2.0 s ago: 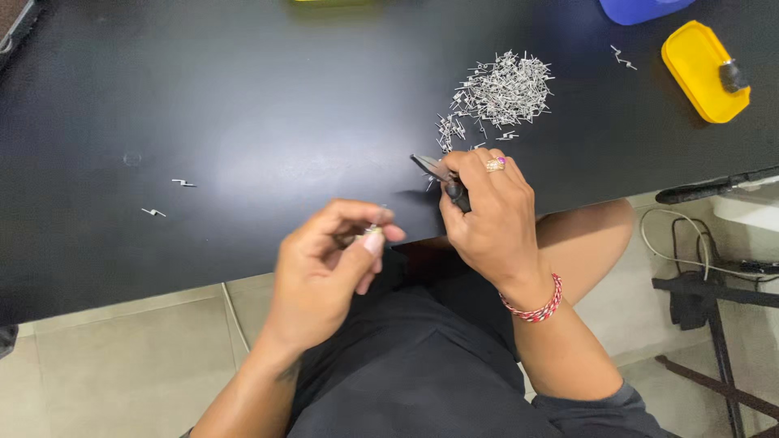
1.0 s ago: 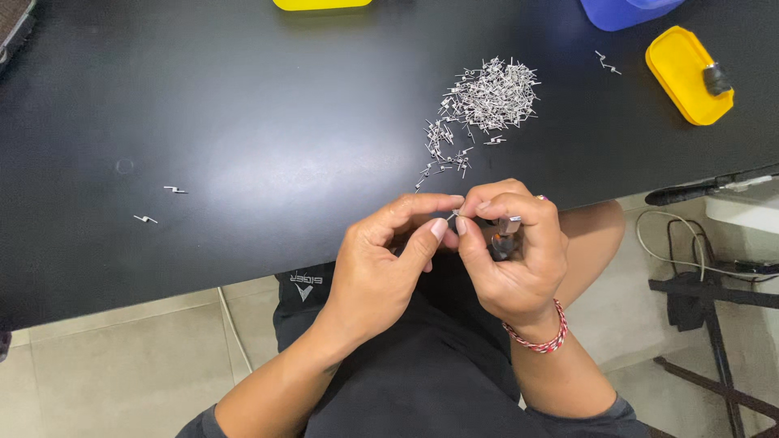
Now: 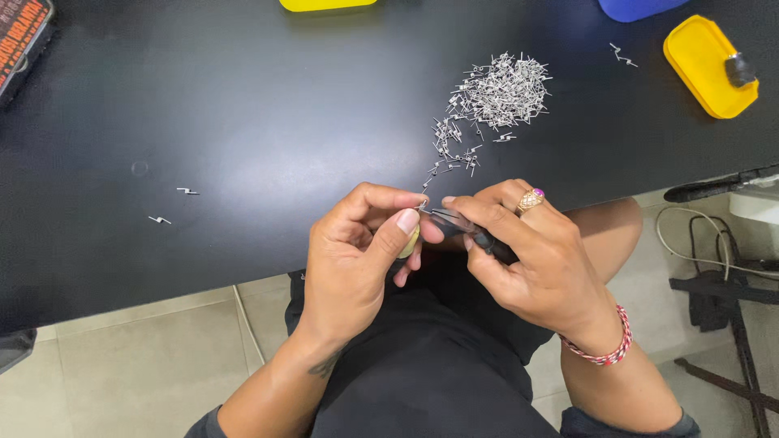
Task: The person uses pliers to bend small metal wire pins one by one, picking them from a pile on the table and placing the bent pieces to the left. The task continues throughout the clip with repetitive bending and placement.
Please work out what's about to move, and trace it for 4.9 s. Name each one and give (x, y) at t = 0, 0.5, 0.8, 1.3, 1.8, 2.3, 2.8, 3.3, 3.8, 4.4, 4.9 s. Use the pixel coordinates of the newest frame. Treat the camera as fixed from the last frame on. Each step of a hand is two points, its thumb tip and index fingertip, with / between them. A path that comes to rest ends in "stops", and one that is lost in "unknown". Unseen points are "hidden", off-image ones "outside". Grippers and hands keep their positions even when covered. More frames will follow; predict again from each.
black-handled pliers: (475, 232) (471, 236) (466, 249) (474, 258) (482, 256) (468, 271) (478, 284) (437, 203) (498, 222) (471, 250) (451, 241)
small yellow and black holding tool: (408, 240) (400, 236) (399, 251) (397, 275) (384, 281) (370, 288) (351, 296) (200, 228) (392, 261) (379, 248) (379, 251)
small metal wire pin: (424, 208) (422, 208) (412, 220) (414, 235) (408, 233) (411, 258) (357, 307) (196, 161) stops
small metal wire pin: hidden hidden hidden hidden hidden hidden hidden hidden (434, 237) (392, 212) (391, 218)
left hand: (412, 215)/(421, 208) (413, 214)/(413, 208) (404, 214)/(407, 224) (410, 249)/(400, 246) (410, 240)/(404, 205) (408, 259)/(409, 255) (363, 300)/(352, 279) (195, 185)/(182, 188) (420, 249)/(421, 229) (381, 220)/(385, 219) (380, 224)/(386, 221)
right hand: (476, 230)/(453, 204) (469, 234)/(449, 208) (464, 246)/(440, 222) (469, 254)/(444, 234) (476, 251)/(455, 223) (467, 261)/(439, 237) (476, 270)/(453, 253) (448, 196)/(431, 196) (448, 237)/(473, 223) (450, 252)/(440, 220) (442, 231)/(423, 209)

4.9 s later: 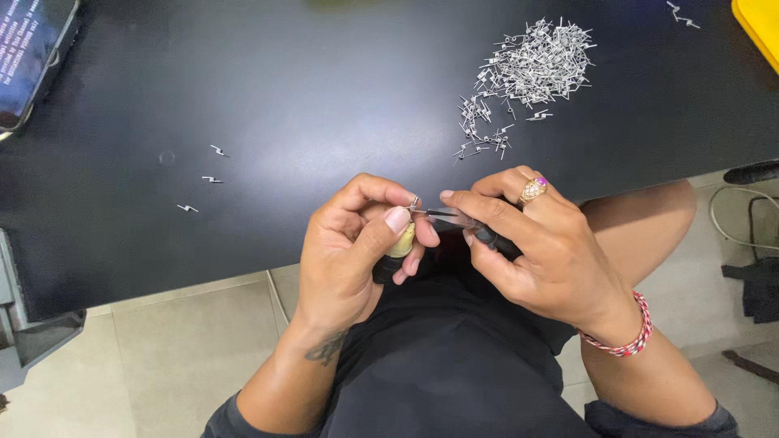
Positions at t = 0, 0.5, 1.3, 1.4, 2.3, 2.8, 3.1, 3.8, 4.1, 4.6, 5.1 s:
black-handled pliers: (480, 231) (480, 235) (479, 255) (477, 251) (460, 163) (501, 175) (516, 197) (508, 208) (507, 222) (480, 226) (473, 241)
small yellow and black holding tool: (402, 242) (406, 246) (395, 255) (378, 253) (243, 232) (395, 229) (405, 236) (407, 243) (407, 243) (407, 243) (396, 248)
small metal wire pin: (415, 207) (421, 213) (415, 239) (415, 237) (233, 149) stops
small metal wire pin: hidden hidden hidden hidden hidden hidden (454, 212) (453, 225) (436, 207) (425, 203) (419, 220)
left hand: (403, 213)/(410, 210) (409, 219)/(412, 215) (415, 255)/(404, 251) (414, 252)/(407, 246) (269, 204)/(267, 170) (430, 215)/(437, 203) (442, 220)/(450, 219) (450, 230)/(445, 224) (427, 213)/(432, 208) (416, 213)/(419, 208) (407, 211)/(411, 225)
right hand: (470, 220)/(449, 197) (471, 228)/(448, 203) (479, 247)/(448, 229) (474, 244)/(448, 224) (475, 164)/(463, 153) (465, 177)/(477, 160) (468, 205)/(495, 194) (464, 220)/(489, 212) (476, 227)/(472, 201) (470, 221)/(449, 199) (460, 235)/(441, 219)

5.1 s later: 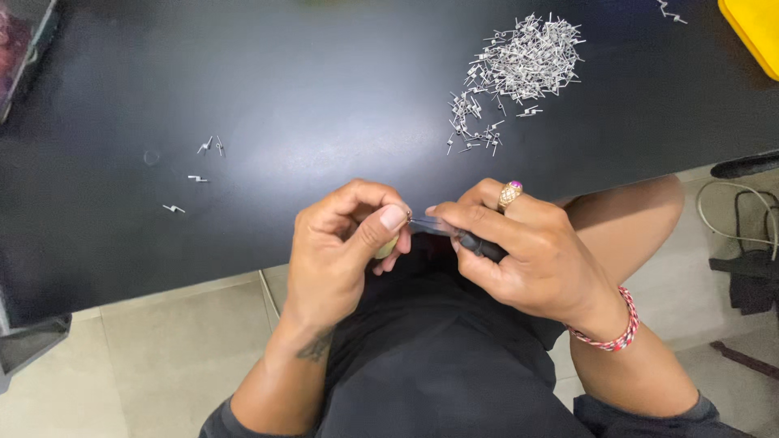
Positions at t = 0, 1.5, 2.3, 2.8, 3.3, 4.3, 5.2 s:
black-handled pliers: (464, 237) (460, 242) (480, 163) (491, 207) (484, 202) (459, 225) (479, 221)
small yellow and black holding tool: (386, 246) hidden (349, 233) (399, 238) (402, 236) (386, 235) hidden
small metal wire pin: (409, 217) (398, 229) (231, 176) stops
small metal wire pin: hidden hidden hidden (439, 212) (437, 210) (400, 202) (394, 211)
left hand: (397, 208)/(401, 222) (389, 234)/(390, 230) (381, 213)/(381, 192) (425, 221)/(421, 209) (428, 219)/(425, 210) (391, 200)/(394, 206) (376, 220)/(378, 213)
right hand: (451, 231)/(431, 215) (457, 238)/(432, 226) (453, 162)/(454, 156) (448, 212)/(462, 199) (444, 212)/(453, 196) (453, 221)/(430, 194) (468, 221)/(456, 202)

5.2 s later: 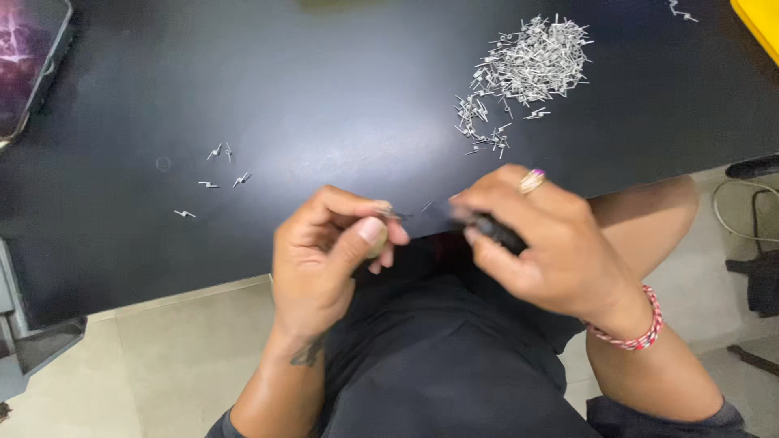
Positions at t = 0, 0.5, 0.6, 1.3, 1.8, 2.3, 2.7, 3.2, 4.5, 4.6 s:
black-handled pliers: (482, 224) (473, 163) (465, 163) (504, 213) (503, 202) (467, 223) (465, 227) (459, 241) (511, 158) (490, 159)
small yellow and black holding tool: hidden hidden hidden (409, 247) (402, 243) (388, 241) (381, 236) (380, 248) hidden hidden
small metal wire pin: (396, 215) (171, 119) (142, 111) stops
small metal wire pin: hidden hidden hidden (453, 219) (444, 219) (406, 204) (406, 207) (404, 221) (232, 138) (221, 137)
left hand: (378, 224)/(381, 217) (234, 202)/(217, 157) (282, 200)/(275, 166) (440, 233)/(433, 209) (430, 227)/(430, 215) (394, 213)/(397, 209) (405, 224)/(412, 201) (391, 212)/(398, 224) (230, 206)/(196, 151) (257, 202)/(240, 159)
right hand: (471, 224)/(458, 205) (491, 157)/(468, 156) (491, 157)/(464, 151) (463, 216)/(477, 207) (460, 219)/(471, 195) (457, 218)/(435, 196) (459, 223)/(436, 202) (457, 237)/(426, 218) (512, 158)/(505, 143) (498, 160)/(486, 150)

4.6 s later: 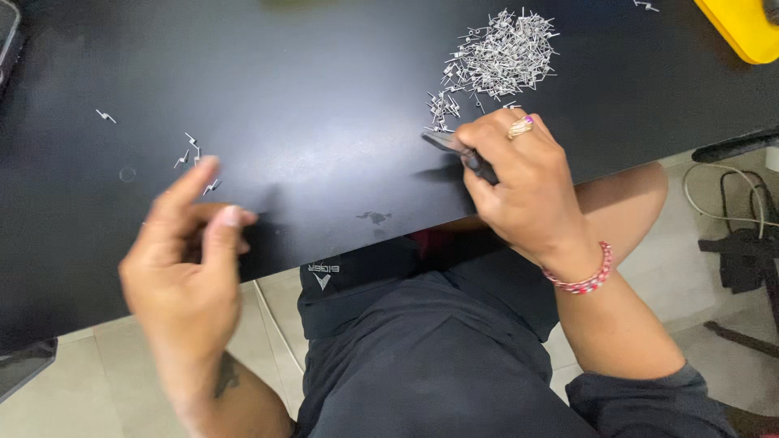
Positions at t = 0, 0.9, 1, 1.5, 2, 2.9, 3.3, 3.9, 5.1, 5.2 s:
black-handled pliers: (466, 153) (477, 174) (473, 185) (455, 218) (454, 222) (450, 239) (458, 230) (490, 150) (481, 185) (479, 191)
small yellow and black holding tool: hidden hidden hidden (379, 238) (360, 229) (366, 241) (368, 247) hidden hidden hidden
small metal wire pin: hidden (425, 211) (422, 212) (390, 198) (392, 198) (392, 224) (380, 217) (158, 54) hidden hidden
left hand: (230, 207)/(209, 163) (418, 218)/(420, 213) (418, 215)/(415, 213) (385, 207)/(386, 204) (395, 210)/(395, 188) (388, 241)/(377, 241) (368, 223)/(375, 219) (220, 210)/(200, 169) (426, 219)/(423, 220) (418, 220)/(416, 209)
right hand: (474, 154)/(461, 145) (439, 198)/(451, 185) (434, 202)/(446, 188) (451, 216)/(429, 193) (455, 223)/(427, 203) (448, 238)/(422, 219) (455, 228)/(429, 206) (498, 153)/(483, 135) (443, 206)/(455, 192) (447, 212)/(454, 194)

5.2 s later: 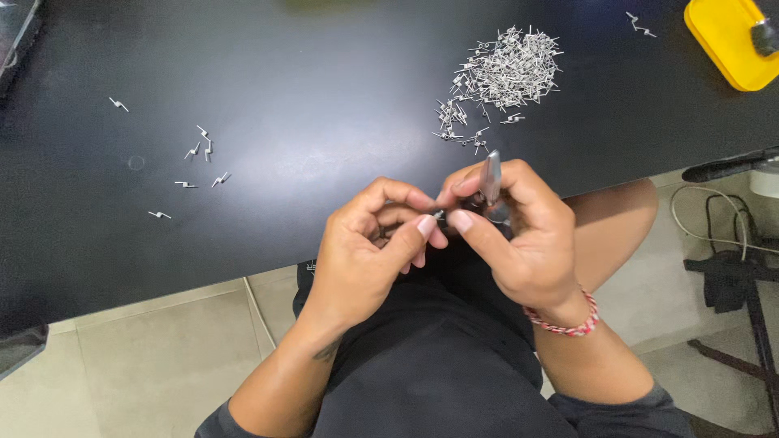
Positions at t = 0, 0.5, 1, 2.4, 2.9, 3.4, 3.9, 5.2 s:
black-handled pliers: (489, 195) (465, 223) (461, 227) (471, 234) (458, 264) (515, 170) (467, 153) (467, 220)
small yellow and black holding tool: hidden (393, 240) (369, 233) hidden hidden (208, 228) hidden (384, 234)
small metal wire pin: (439, 214) (410, 203) (404, 203) (399, 221) (402, 258) (219, 201) hidden (209, 225)
left hand: (428, 220)/(427, 210) (401, 210)/(404, 206) (400, 213)/(401, 196) (399, 228)/(391, 210) (392, 258)/(389, 257) (190, 192)/(178, 191) (267, 205)/(266, 192) (388, 206)/(394, 201)
right hand: (457, 213)/(465, 196) (460, 218)/(437, 198) (462, 224)/(441, 204) (465, 231)/(443, 206) (461, 250)/(430, 238) (507, 173)/(505, 161) (486, 152)/(461, 144) (461, 218)/(439, 191)

